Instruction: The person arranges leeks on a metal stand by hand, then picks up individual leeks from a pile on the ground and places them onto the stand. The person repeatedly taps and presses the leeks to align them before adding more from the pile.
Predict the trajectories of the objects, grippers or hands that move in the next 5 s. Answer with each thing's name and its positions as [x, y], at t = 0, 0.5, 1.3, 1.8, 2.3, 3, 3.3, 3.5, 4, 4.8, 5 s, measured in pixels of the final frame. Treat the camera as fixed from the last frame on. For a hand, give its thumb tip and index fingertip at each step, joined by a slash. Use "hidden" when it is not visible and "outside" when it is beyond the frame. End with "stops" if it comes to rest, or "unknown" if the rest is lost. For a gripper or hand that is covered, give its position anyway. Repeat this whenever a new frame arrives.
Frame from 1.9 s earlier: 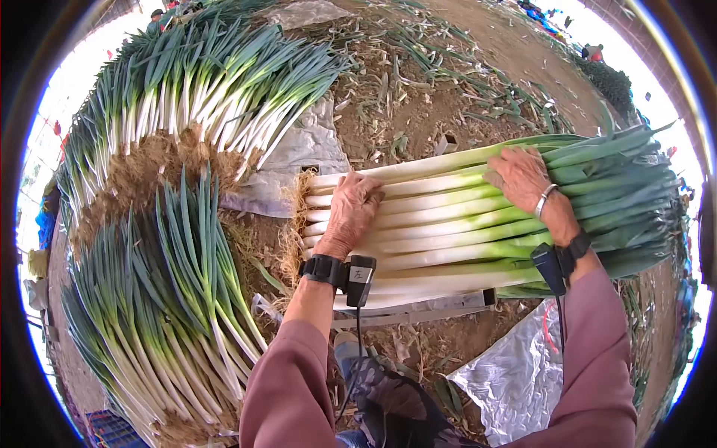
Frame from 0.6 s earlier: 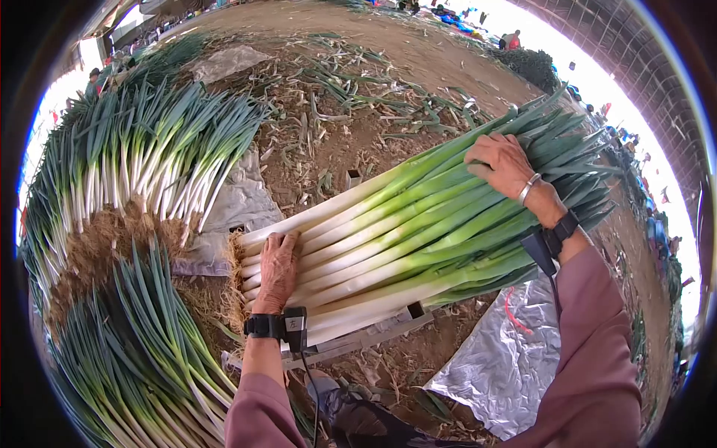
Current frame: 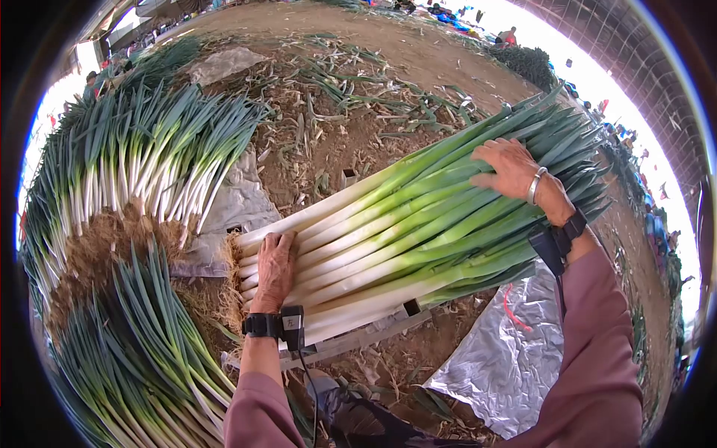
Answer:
long leek with white stalk: [211, 367] [211, 367] [211, 367] [211, 367] [211, 367] [211, 367] [211, 367] [211, 367] [216, 373] [146, 306] [206, 196]
left hand: [295, 246]/[293, 234] [296, 247]/[295, 235] [296, 247]/[294, 235] [296, 248]/[293, 237] [277, 256]/[267, 251] [219, 438]/[211, 437] [234, 426]/[226, 429] [241, 430]/[231, 429] [240, 394]/[238, 396] [176, 389]/[182, 359] [203, 309]/[178, 268]
right hand: [476, 175]/[483, 161] [477, 136]/[463, 125] [395, 180]/[399, 161] [292, 241]/[291, 228] [298, 244]/[311, 230] [313, 227]/[324, 208] [329, 214]/[337, 197] [336, 209]/[341, 191] [328, 219]/[334, 201] [291, 246]/[303, 231] [289, 249]/[301, 232]

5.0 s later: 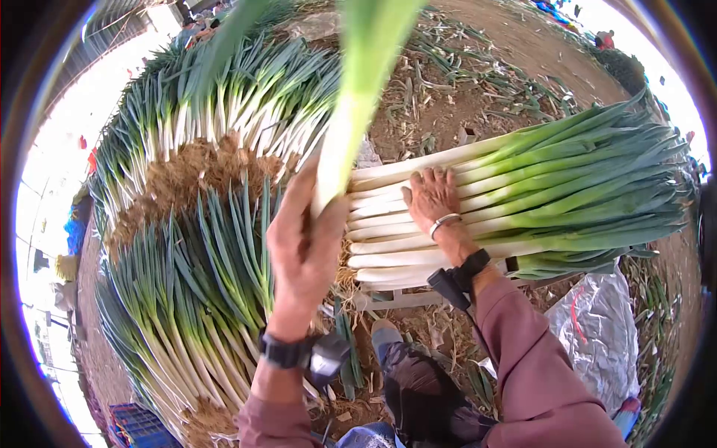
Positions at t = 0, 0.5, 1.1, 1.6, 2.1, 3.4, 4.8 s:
long leek with white stalk: [353, 112] [480, 137] [474, 148] [484, 143] [498, 137] [491, 142] [507, 141]
left hand: [342, 203]/[325, 161] [470, 150]/[465, 130] [459, 161]/[457, 145] [450, 158]/[448, 145] [450, 162]/[446, 150] [450, 166]/[460, 149] [455, 172]/[468, 154]
right hand: [403, 190]/[416, 177] [406, 193]/[415, 170] [410, 193]/[414, 166] [437, 205]/[438, 181] [563, 116]/[555, 97] [539, 123]/[538, 111] [619, 122]/[616, 116]

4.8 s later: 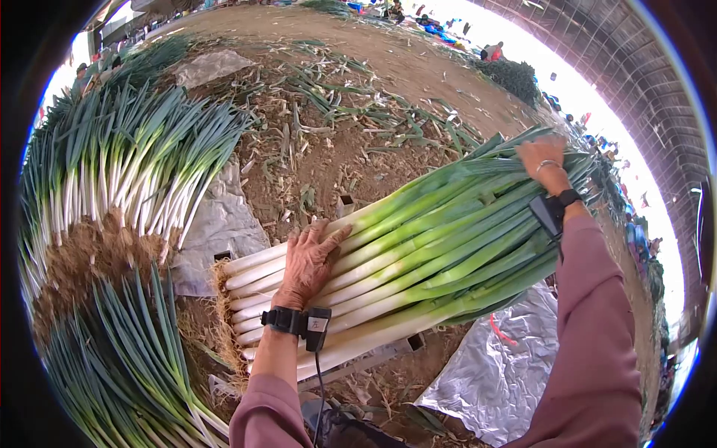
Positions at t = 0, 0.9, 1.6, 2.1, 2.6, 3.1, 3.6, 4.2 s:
long leek with white stalk: [392, 205] [365, 231] stops
left hand: [337, 250]/[349, 227] [259, 283]/[242, 258] [264, 291]/[244, 265] [264, 361]/[256, 339] [294, 380]/[267, 343] outside/[240, 436] outside outside
right hand: [520, 152]/[516, 144] [361, 224]/[373, 204] [264, 270]/[277, 237] [264, 274]/[277, 239] [266, 275]/[274, 243] [263, 275]/[269, 243] [357, 446]/[349, 438] outside

